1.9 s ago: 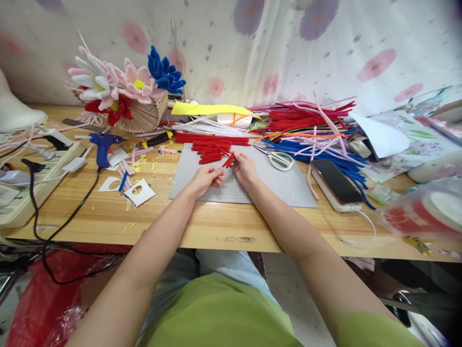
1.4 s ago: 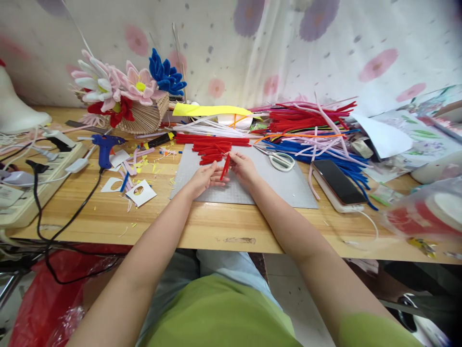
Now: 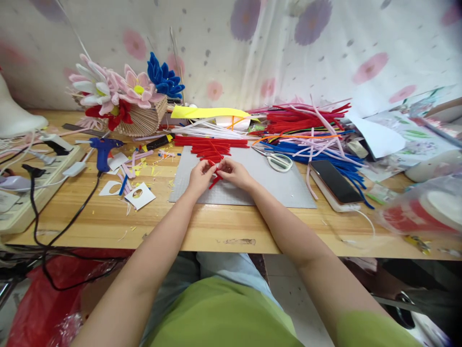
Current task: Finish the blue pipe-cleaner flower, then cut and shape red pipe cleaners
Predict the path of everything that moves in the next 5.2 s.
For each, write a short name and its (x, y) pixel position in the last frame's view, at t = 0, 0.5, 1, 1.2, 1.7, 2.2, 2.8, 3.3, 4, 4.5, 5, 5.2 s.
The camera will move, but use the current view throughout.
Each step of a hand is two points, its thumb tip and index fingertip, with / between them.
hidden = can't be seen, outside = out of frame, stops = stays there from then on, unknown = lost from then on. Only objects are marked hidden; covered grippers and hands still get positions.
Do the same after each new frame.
short red pipe cleaner: (219, 166) (226, 163) (230, 147) (228, 155) (224, 163) (220, 165) (220, 168) (220, 168) (221, 170) (223, 166) stops
short red pipe cleaner: (212, 166) (208, 170) (200, 163) (201, 163) (206, 163) (214, 168) (217, 170) (217, 170) (218, 169) stops
left hand: (217, 165)/(214, 166) (213, 165)/(208, 162) (204, 164)/(204, 163) (205, 166)/(205, 162) (207, 156)/(208, 159) (219, 164)/(218, 167) (226, 174)/(223, 178) (225, 175)/(222, 181) (224, 175)/(223, 181) (222, 174)/(219, 169) stops
right hand: (218, 170)/(221, 169) (230, 168)/(230, 167) (241, 155)/(243, 156) (238, 159)/(240, 159) (234, 161)/(234, 161) (223, 166)/(225, 167) (221, 164)/(224, 166) (221, 165)/(223, 166) (222, 164)/(223, 167) (229, 157)/(230, 160) stops

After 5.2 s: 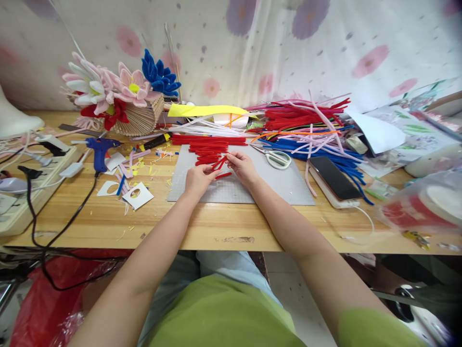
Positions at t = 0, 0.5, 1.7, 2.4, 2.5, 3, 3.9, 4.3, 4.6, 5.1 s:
short red pipe cleaner: (221, 164) (220, 162) (223, 161) (217, 167) (217, 167) (217, 169) (217, 166) (226, 159) (227, 158) (234, 158)
short red pipe cleaner: (217, 165) (217, 165) (219, 164) (214, 168) (214, 168) (214, 169) (213, 167) (213, 165) (211, 167) (202, 164)
left hand: (221, 171)/(217, 170) (218, 169)/(217, 171) (215, 168)/(215, 172) (215, 169)/(215, 172) (215, 169)/(215, 173) (214, 169)/(213, 174) (210, 165)/(210, 171) (215, 175)/(220, 170) (211, 171)/(209, 169) (203, 167)/(205, 167)
right hand: (225, 155)/(228, 158) (225, 155)/(228, 158) (228, 153)/(231, 156) (215, 168)/(214, 170) (215, 169)/(213, 172) (219, 171)/(214, 172) (222, 167)/(217, 167) (231, 164)/(227, 161) (230, 163)/(227, 160) (232, 154)/(235, 153)

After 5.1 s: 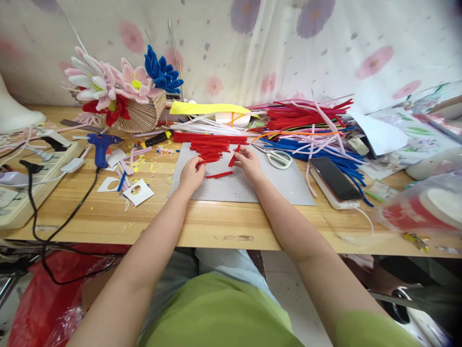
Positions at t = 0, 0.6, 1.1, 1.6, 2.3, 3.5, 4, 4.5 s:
short red pipe cleaner: (220, 174) (220, 174) (220, 174) (217, 177) (220, 174) (223, 164) (227, 164) (229, 162)
short red pipe cleaner: (235, 156) (227, 160) (222, 165) (219, 162) (219, 165) (232, 156) stops
short red pipe cleaner: (203, 162) (215, 168) (214, 168) (211, 163) (214, 168) (219, 169) (224, 161) (230, 158)
left hand: (203, 165)/(206, 165) (208, 169)/(214, 167) (208, 169)/(214, 165) (209, 163)/(209, 154) (222, 172)/(219, 164) (223, 171)/(220, 159) (219, 170)/(218, 173) (221, 170)/(220, 173)
right hand: (233, 153)/(236, 151) (225, 158)/(230, 150) (221, 166)/(221, 157) (218, 161)/(223, 153) (218, 160)/(228, 158) (232, 149)/(235, 155) (225, 152)/(229, 156) unknown

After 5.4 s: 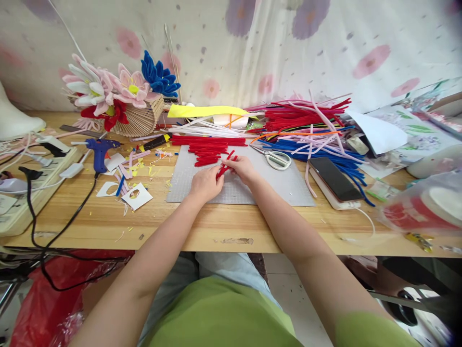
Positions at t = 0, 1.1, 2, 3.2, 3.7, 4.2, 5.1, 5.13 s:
short red pipe cleaner: (229, 163) (224, 163) (231, 158) (222, 168) (225, 165) (222, 171) (228, 168) (227, 167)
short red pipe cleaner: (226, 161) (219, 164) (223, 169) (217, 165) (221, 165) (210, 163) (209, 168) (210, 169)
left hand: (221, 175)/(221, 171) (216, 173)/(217, 176) (219, 172)/(220, 174) (216, 171)/(212, 175) (217, 173)/(219, 170) (212, 161)/(214, 166) (213, 166)/(213, 166) (213, 167)/(214, 166)
right hand: (220, 159)/(226, 164) (221, 159)/(225, 160) (223, 158)/(227, 162) (219, 153)/(227, 164) (229, 149)/(233, 159) (222, 163)/(226, 162) (226, 162)/(226, 155) (227, 161)/(227, 154)

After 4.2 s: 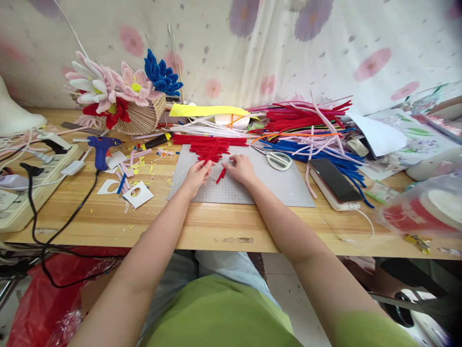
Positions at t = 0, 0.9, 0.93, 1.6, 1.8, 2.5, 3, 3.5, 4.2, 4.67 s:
short red pipe cleaner: (222, 174) (228, 171) (227, 171) (219, 170) (220, 170) (230, 166) (229, 174) (231, 174) (229, 162) (237, 165)
short red pipe cleaner: (223, 171) (229, 168) (228, 167) (221, 165) (221, 165) (228, 158) (226, 168) (223, 164) (218, 163) (223, 162)
short red pipe cleaner: (212, 162) (211, 167) (212, 168) (213, 167) (212, 167) (217, 161) (221, 165) stops
left hand: (213, 161)/(216, 165) (214, 166)/(214, 165) (215, 166)/(215, 166) (223, 174)/(218, 170) (222, 172)/(216, 169) (213, 169)/(218, 173) (219, 172)/(220, 178) (219, 174)/(219, 178) stops
right hand: (223, 162)/(228, 162) (228, 162)/(227, 155) (228, 160)/(229, 154) (220, 169)/(220, 160) (221, 169)/(219, 160) (231, 151)/(234, 154) (225, 161)/(226, 157) (223, 164)/(225, 162) (233, 154)/(232, 151) (236, 153)/(239, 149)

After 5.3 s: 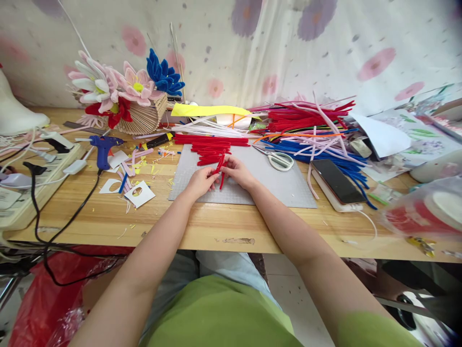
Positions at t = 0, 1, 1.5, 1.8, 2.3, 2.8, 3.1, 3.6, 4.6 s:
short red pipe cleaner: (223, 176) (227, 163) (223, 168) (217, 172) (217, 169) (218, 171) (217, 172) (218, 175) (215, 168)
short red pipe cleaner: (220, 165) (225, 165) (225, 162) (216, 169) (216, 167) (216, 169) (217, 172) (217, 175) (213, 166)
left hand: (220, 175)/(218, 178) (217, 170)/(220, 178) (221, 172)/(222, 169) (216, 167)/(217, 165) (220, 171)/(217, 169) (216, 171)/(214, 164) (215, 172)/(214, 166) (220, 174)/(217, 172) (213, 162)/(210, 162)
right hand: (218, 168)/(222, 164) (227, 156)/(228, 160) (219, 157)/(221, 160) (213, 174)/(216, 163) (218, 170)/(219, 165) (217, 170)/(217, 169) (219, 165)/(219, 163) (216, 168)/(219, 169) (213, 168)/(217, 164)

